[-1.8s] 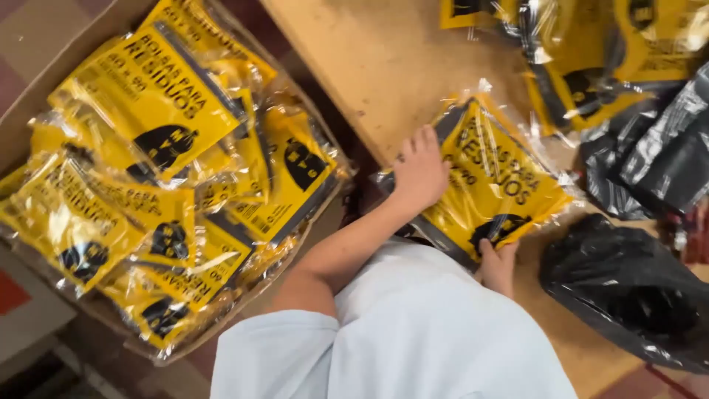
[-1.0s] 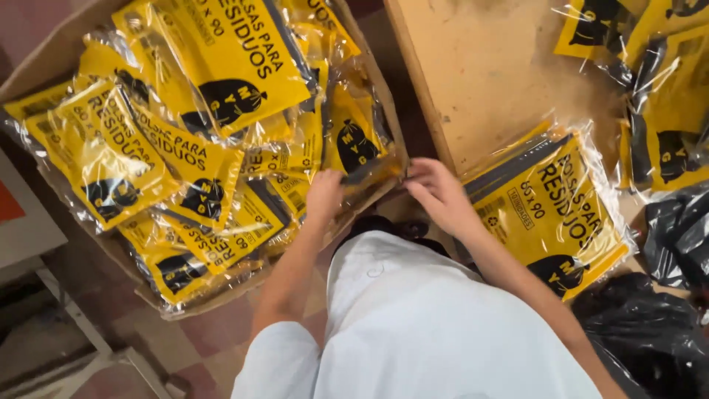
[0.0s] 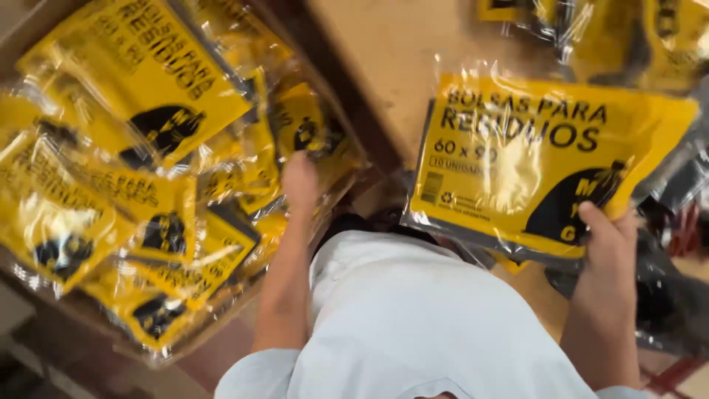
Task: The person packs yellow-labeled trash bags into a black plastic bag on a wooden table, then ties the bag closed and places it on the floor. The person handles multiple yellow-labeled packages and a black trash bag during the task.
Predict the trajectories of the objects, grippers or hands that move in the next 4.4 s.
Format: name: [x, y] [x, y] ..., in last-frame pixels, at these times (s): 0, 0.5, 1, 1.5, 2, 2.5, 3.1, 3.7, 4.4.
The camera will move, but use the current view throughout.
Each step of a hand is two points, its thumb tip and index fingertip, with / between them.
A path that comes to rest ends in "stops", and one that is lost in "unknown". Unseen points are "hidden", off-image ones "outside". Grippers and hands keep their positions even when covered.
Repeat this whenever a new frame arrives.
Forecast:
stack of yellow trash bag packs: [512, 257] [607, 216] [509, 153] [509, 153] [509, 153] [509, 153] [509, 153] [509, 153] [542, 173]
yellow trash bag pack: [543, 166] [547, 171] [528, 185] [547, 185] [557, 192] [557, 192] [557, 192] hidden hidden
yellow trash bag pack: [299, 127] [299, 127] [299, 127] [306, 132] [343, 151] [497, 171] [581, 242] [583, 230] [529, 198]
left hand: [303, 163]/[306, 158] [525, 251]/[530, 239] [342, 146]/[341, 146] [309, 163]/[311, 152] [333, 148]/[339, 151] [427, 142]/[420, 109] [514, 204]/[504, 184] [512, 177]/[500, 173] [483, 153]/[468, 139]
right hand: [581, 205]/[595, 179] [548, 228]/[560, 213] [558, 231]/[579, 222] [596, 213]/[635, 203] [463, 161]/[421, 154] [540, 190]/[506, 171] [645, 277]/[632, 261] [650, 272]/[648, 266] [545, 230]/[561, 231]

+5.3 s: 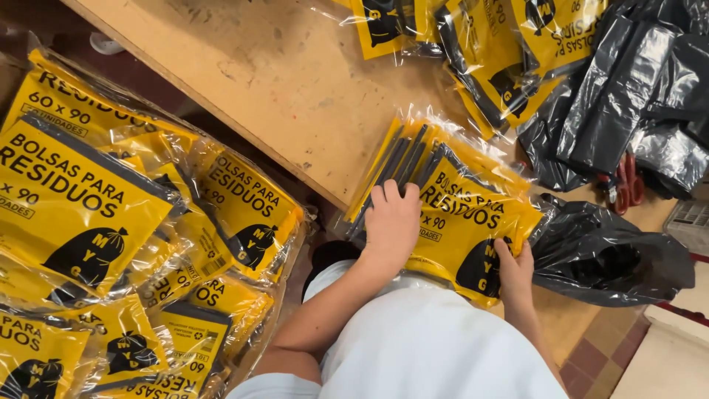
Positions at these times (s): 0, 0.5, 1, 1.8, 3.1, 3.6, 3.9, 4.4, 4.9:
stack of yellow trash bag packs: [449, 211] [454, 206] [452, 206] [459, 210] [453, 211] [450, 210] [452, 212] [432, 208] [421, 204]
left hand: [421, 205]/[405, 194] [419, 190]/[409, 180] [425, 206]/[410, 191] [413, 204]/[399, 175] [416, 198]/[399, 167] [419, 202]/[398, 171] [420, 197]/[388, 160] [406, 188]/[373, 163] [390, 183]/[369, 167]
right hand: [492, 236]/[503, 232] [493, 232]/[508, 223] [484, 234]/[494, 229] [483, 245]/[500, 229] [470, 244]/[483, 237] [467, 246]/[480, 239] [466, 246]/[480, 238] [451, 228]/[449, 225] [453, 234]/[441, 213]

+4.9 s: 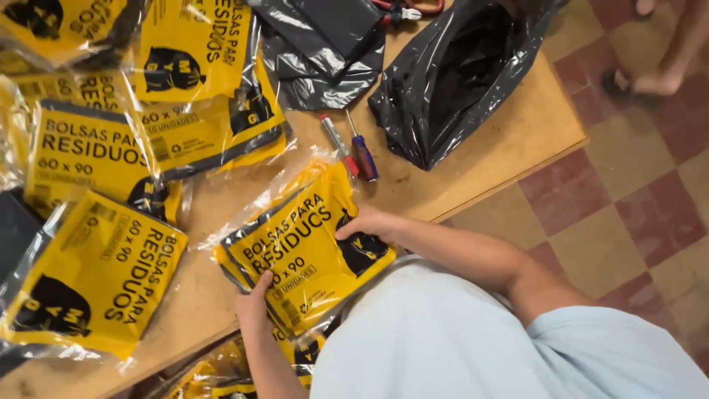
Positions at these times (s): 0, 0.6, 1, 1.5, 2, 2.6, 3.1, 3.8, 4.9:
stack of yellow trash bag packs: [305, 246] [415, 155] [466, 39] [448, 61] [481, 116] [516, 81] [518, 65] [468, 100] [510, 57]
black plastic bag: [460, 72] [460, 72] [460, 72] [446, 141] [445, 194] [466, 104] [468, 87] [423, 105] [482, 38]
left hand: [269, 271]/[258, 272] [379, 209]/[351, 209] [437, 55]/[404, 74] [487, 168]/[448, 180] [391, 155]/[384, 158] [539, 43]/[543, 26] [523, 134]/[523, 133] [498, 169]/[501, 173] [532, 95]/[513, 117]
right hand: [336, 238]/[329, 224] [485, 150]/[459, 127] [497, 23]/[483, 5] [477, 44]/[466, 35] [513, 103]/[498, 89] [495, 103]/[490, 103] [497, 81]/[497, 85] [475, 100]/[474, 88] [529, 20]/[518, 15]

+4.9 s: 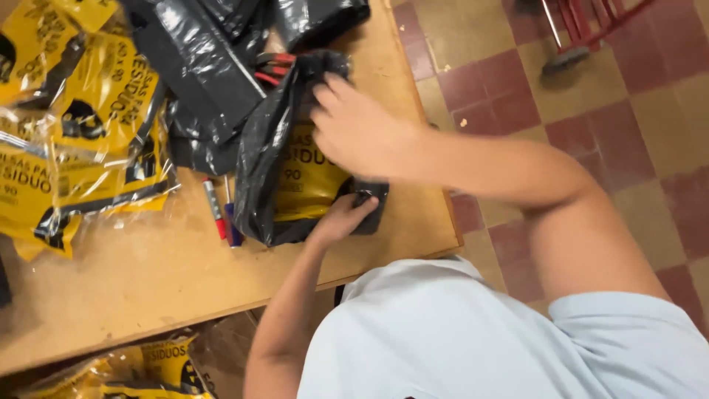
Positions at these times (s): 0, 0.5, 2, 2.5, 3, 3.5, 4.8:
black plastic bag: [294, 150] [303, 152] [343, 128] stops
yellow trash bag pack: hidden hidden outside outside outside outside [159, 283]
left hand: [376, 198]/[371, 211] [247, 218]/[231, 191] outside outside outside outside [162, 285]/[141, 280]
right hand: [329, 144]/[328, 134] [403, 129]/[398, 118] outside outside outside/[172, 398] [183, 379]/[176, 372] [176, 285]/[146, 274]

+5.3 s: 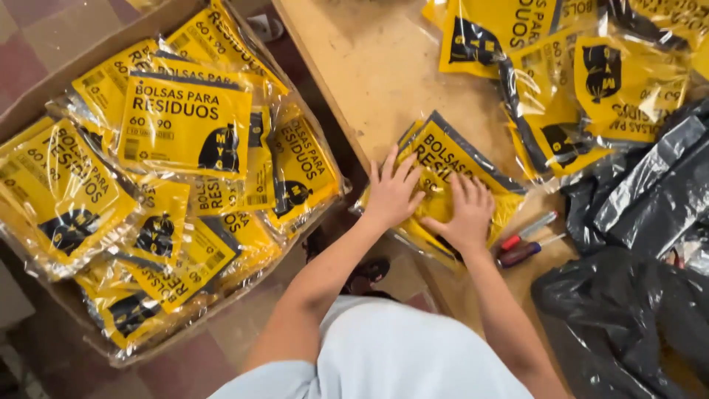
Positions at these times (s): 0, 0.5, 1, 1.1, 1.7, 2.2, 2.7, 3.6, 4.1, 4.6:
yellow trash bag pack: [443, 188] [440, 197] [435, 204] [436, 208] [481, 242] [446, 194] [451, 184] [448, 178] stops
yellow trash bag pack: [186, 125] [186, 125] [186, 125] [186, 125] [186, 125] [186, 125] [186, 125] [186, 125] [211, 124] [229, 175]
left hand: [423, 195]/[420, 169] [409, 173]/[390, 163] [438, 132]/[420, 119] [441, 118]/[432, 115] [428, 170]/[434, 169] [460, 104]/[449, 87] [443, 183]/[446, 149] [446, 181]/[448, 147] [154, 116]/[125, 107] [210, 196]/[203, 197]
right hand: [420, 221]/[451, 173] [461, 168]/[472, 151] [464, 170]/[472, 168] [463, 167]/[470, 164] [529, 255]/[528, 261] [496, 171]/[497, 174] [417, 218]/[455, 176] [419, 218]/[454, 170] [276, 167]/[283, 148] [253, 179]/[268, 175]

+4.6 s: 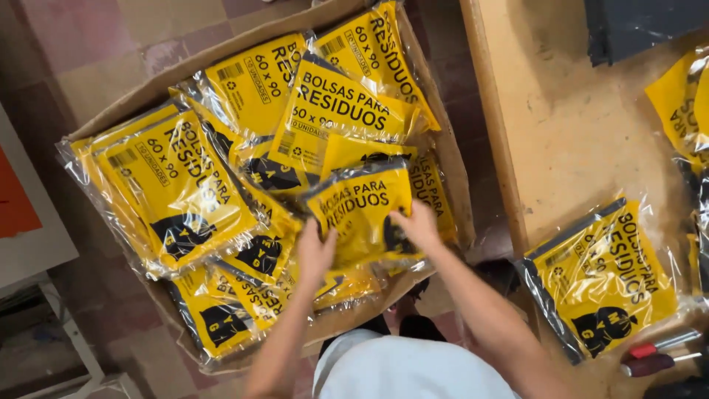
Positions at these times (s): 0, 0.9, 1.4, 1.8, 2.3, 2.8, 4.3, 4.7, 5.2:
yellow trash bag pack: [360, 211] [328, 247] [627, 354] [665, 352] [701, 391] outside [687, 384] outside [685, 380]
yellow trash bag pack: hidden hidden hidden [613, 263] [618, 281] [613, 279] [609, 274] stops
left hand: [340, 232]/[330, 231] [380, 238]/[375, 236] [556, 281]/[533, 239] [597, 280]/[592, 247] [607, 267]/[599, 245] [601, 261]/[581, 244] outside [647, 351]/[639, 313] [640, 328]/[605, 286]
right hand: [381, 218]/[394, 214] [356, 300]/[368, 284] [697, 393]/outside [698, 385]/[703, 376] outside outside [693, 365]/[693, 359] outside outside

